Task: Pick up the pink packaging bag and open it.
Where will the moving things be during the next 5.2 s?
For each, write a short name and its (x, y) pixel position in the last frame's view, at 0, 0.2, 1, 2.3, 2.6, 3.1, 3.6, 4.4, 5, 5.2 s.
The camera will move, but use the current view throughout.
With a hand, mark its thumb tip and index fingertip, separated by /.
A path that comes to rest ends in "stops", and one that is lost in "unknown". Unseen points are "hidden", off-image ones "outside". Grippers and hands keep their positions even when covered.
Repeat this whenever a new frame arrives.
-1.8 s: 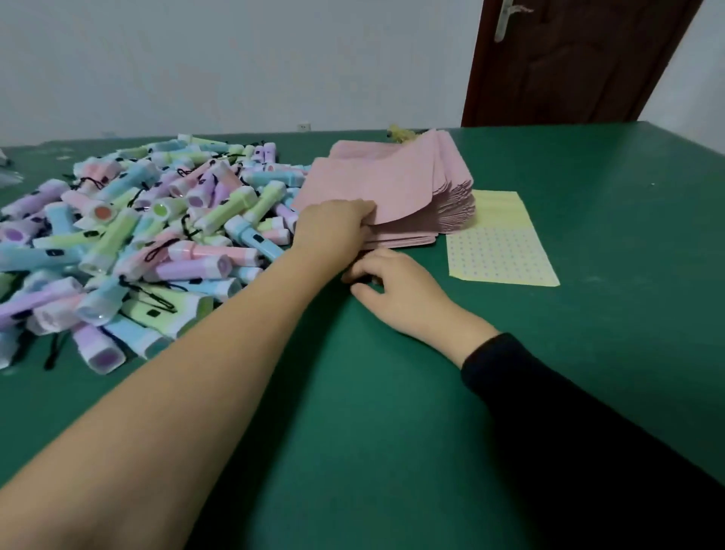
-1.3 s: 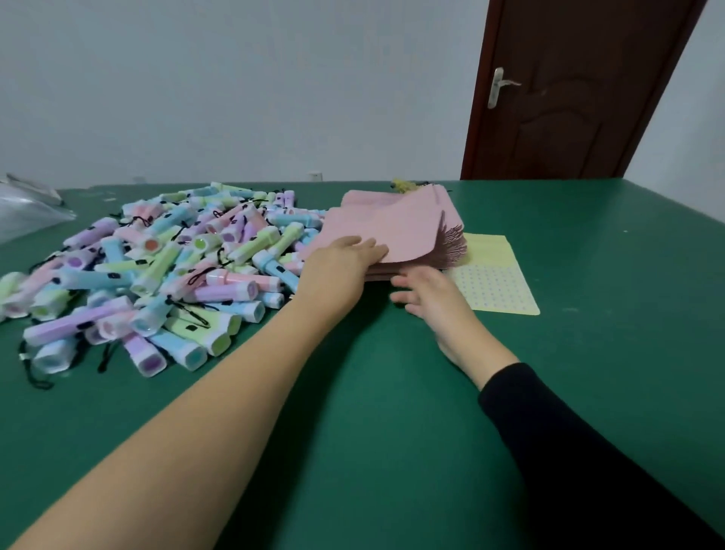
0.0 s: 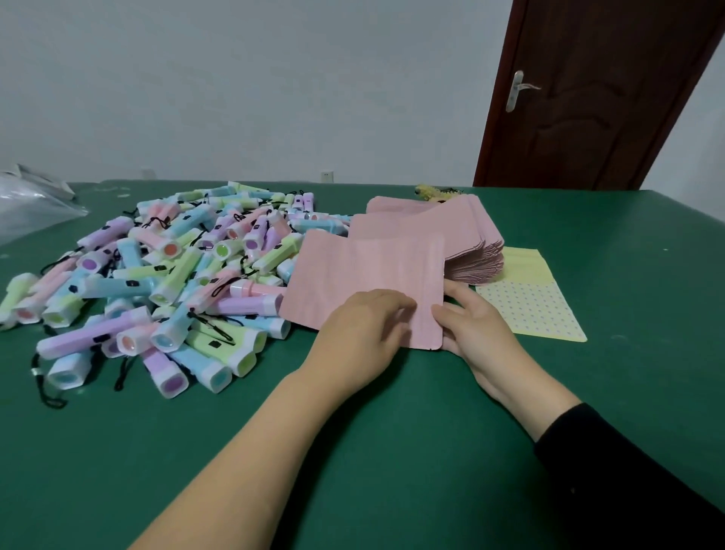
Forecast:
pink packaging bag: (365, 284) (366, 282) (348, 249) (342, 244) (335, 243) (354, 234) (383, 248) (369, 221) (366, 230) (365, 236)
left hand: (401, 321)/(412, 298) (403, 325)/(414, 294) (379, 263)/(378, 257) (369, 282)/(385, 286) (376, 269)/(389, 271) (385, 285)/(396, 281) (396, 305)/(409, 297) (371, 276)/(391, 250) (384, 280)/(387, 283) (379, 281)/(384, 289)
right hand: (431, 308)/(419, 280) (432, 305)/(418, 279) (386, 281)/(384, 281) (386, 290)/(390, 302) (386, 289)/(384, 289) (396, 286)/(408, 276) (414, 299)/(412, 310) (396, 270)/(395, 293) (401, 272)/(401, 296) (402, 276)/(405, 298)

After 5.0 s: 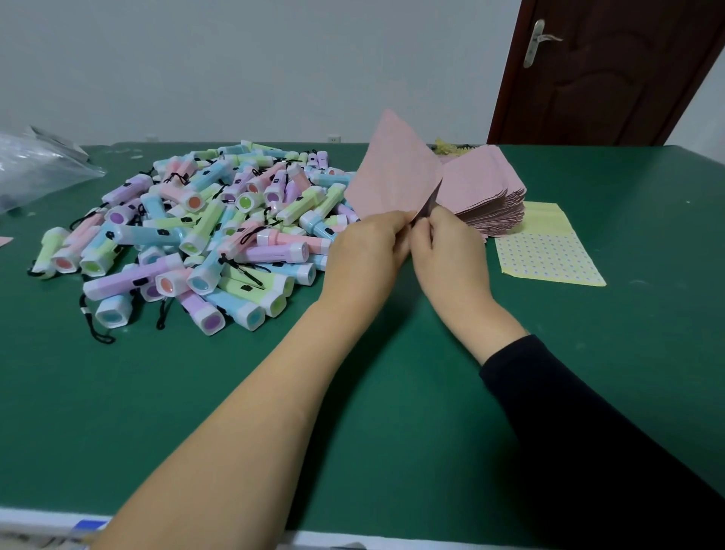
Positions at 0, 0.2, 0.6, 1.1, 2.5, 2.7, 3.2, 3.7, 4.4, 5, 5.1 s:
pink packaging bag: (393, 172) (392, 179) (389, 188) (404, 194) (419, 177) (440, 157) (391, 226) (365, 232) (354, 224) stops
left hand: (410, 224)/(412, 228) (405, 225)/(409, 234) (407, 231)/(407, 237) (415, 229)/(416, 226) (371, 238)/(402, 162) (416, 242)/(455, 180) (306, 184)/(318, 188) (293, 212)/(301, 220) (283, 207)/(293, 218) (260, 189)/(279, 229) (262, 189)/(283, 229)
right hand: (426, 215)/(427, 239) (427, 219)/(431, 241) (429, 232)/(438, 253) (422, 242)/(411, 220) (439, 232)/(434, 185) (434, 209)/(430, 196) (421, 240)/(413, 221) (442, 232)/(435, 215) (415, 236)/(416, 224) (407, 218)/(397, 220) (409, 217)/(400, 230)

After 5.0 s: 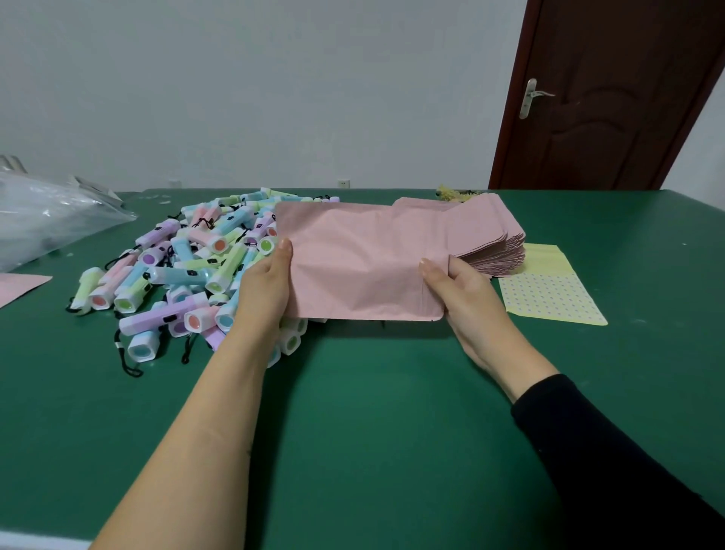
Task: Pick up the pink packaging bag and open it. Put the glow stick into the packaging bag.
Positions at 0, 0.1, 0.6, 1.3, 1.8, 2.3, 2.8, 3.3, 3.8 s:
pink packaging bag: (362, 261) (364, 263) (370, 252) (324, 231) (278, 277) (257, 195) (261, 236) (243, 231) (339, 170)
light blue glow stick flashlight: (343, 276) (343, 276) (343, 276) (343, 276) (343, 276) (343, 276) (344, 282) (351, 281) (475, 167)
left hand: (282, 235)/(298, 271) (284, 235)/(301, 271) (382, 290)/(354, 203) (382, 313)/(411, 225) (344, 349)/(387, 235) (306, 249)/(251, 147) (316, 264)/(243, 200) (293, 258)/(201, 193) (404, 210)/(320, 122)
right hand: (415, 262)/(406, 263) (417, 261)/(408, 272) (380, 297)/(385, 300) (358, 327)/(364, 282) (323, 366)/(324, 318) (377, 307)/(375, 274) (363, 297)/(355, 260) (371, 307)/(370, 267) (435, 176)/(526, 144)

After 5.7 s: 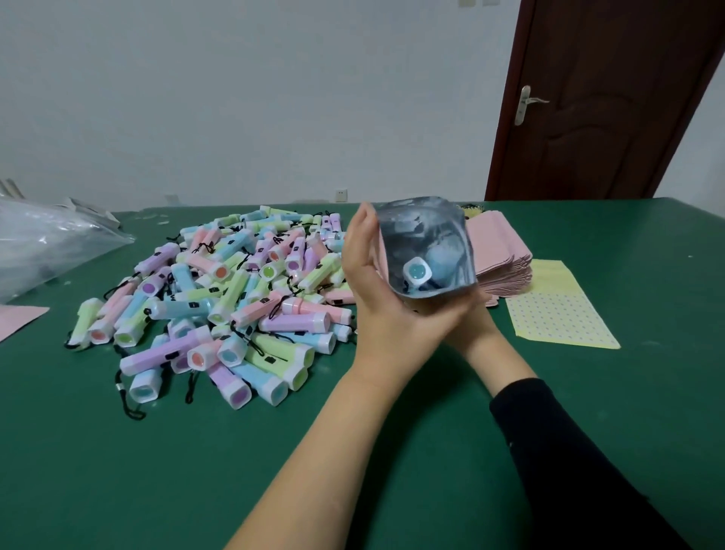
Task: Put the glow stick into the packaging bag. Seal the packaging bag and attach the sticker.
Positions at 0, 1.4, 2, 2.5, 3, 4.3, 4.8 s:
pink packaging bag: (421, 247) (401, 274) (412, 274) (414, 282) (416, 299) (415, 328) (413, 334)
left hand: (475, 288)/(367, 212) (395, 305)/(392, 288) (402, 311)/(400, 294) (401, 312)/(402, 303) (402, 313)/(405, 310) (405, 302)/(400, 301) (401, 302)/(400, 300)
right hand: (429, 303)/(428, 275) (419, 312)/(420, 287) (417, 298)/(422, 288) (416, 290)/(422, 286) (416, 290)/(423, 287) (416, 293)/(417, 287) (411, 296)/(414, 288)

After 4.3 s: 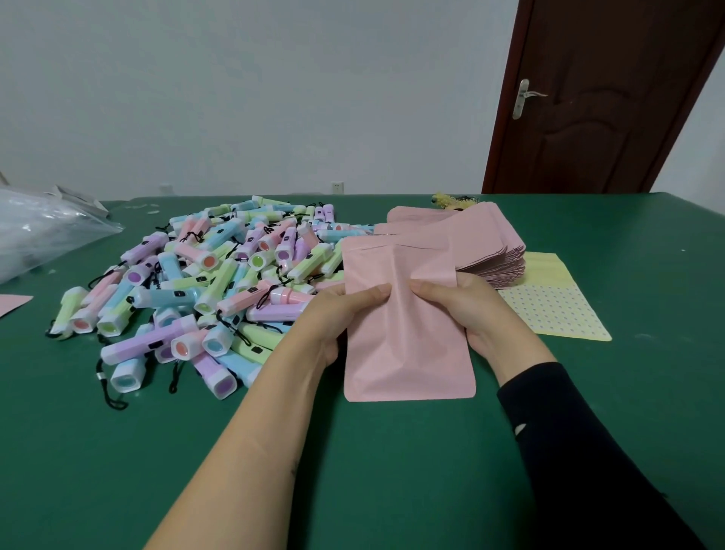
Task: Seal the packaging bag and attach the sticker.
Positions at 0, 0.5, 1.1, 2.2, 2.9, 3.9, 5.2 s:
pink packaging bag: (406, 319) (403, 324) (402, 336) (406, 342) (414, 343) (434, 352) (407, 386)
left hand: (395, 291)/(390, 291) (392, 291)/(390, 290) (387, 306)/(387, 302) (372, 276)/(371, 287) (367, 276)/(360, 290) (379, 297)/(355, 308) (402, 277)/(398, 289)
right hand: (407, 283)/(408, 277) (402, 286)/(405, 278) (401, 301)/(406, 290) (400, 304)/(403, 288) (406, 307)/(411, 292) (413, 319)/(416, 300) (373, 342)/(377, 323)

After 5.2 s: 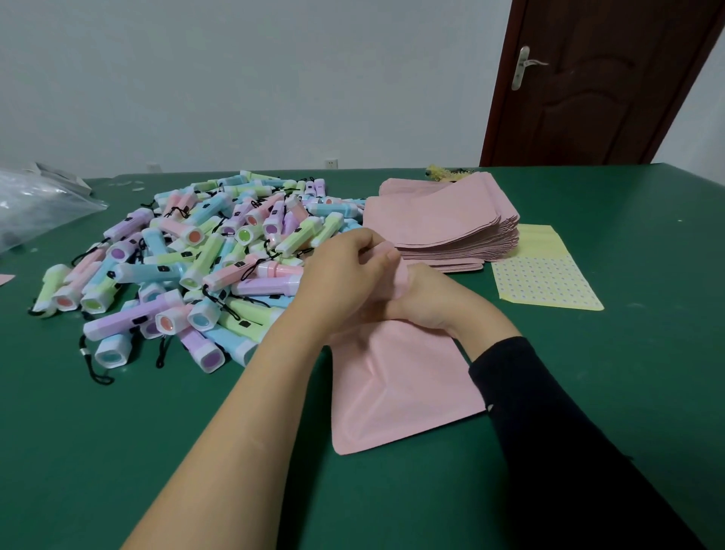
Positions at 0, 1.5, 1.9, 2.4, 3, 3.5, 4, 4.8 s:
pink packaging bag: (397, 357) (401, 332) (398, 319) (386, 330) (385, 312) (378, 191) (385, 292) (391, 331)
left hand: (391, 247)/(387, 260) (364, 256)/(337, 275) (347, 240)/(329, 266) (354, 240)/(354, 253) (340, 216)/(335, 208) (403, 196)/(390, 164) (354, 216)/(366, 222) (363, 240)/(364, 237)
right hand: (363, 314)/(367, 296) (429, 238)/(429, 245) (430, 232)/(423, 238) (412, 237)/(410, 255) (425, 222)/(414, 237) (419, 156)/(354, 168) (414, 214)/(413, 214) (394, 247)/(402, 235)

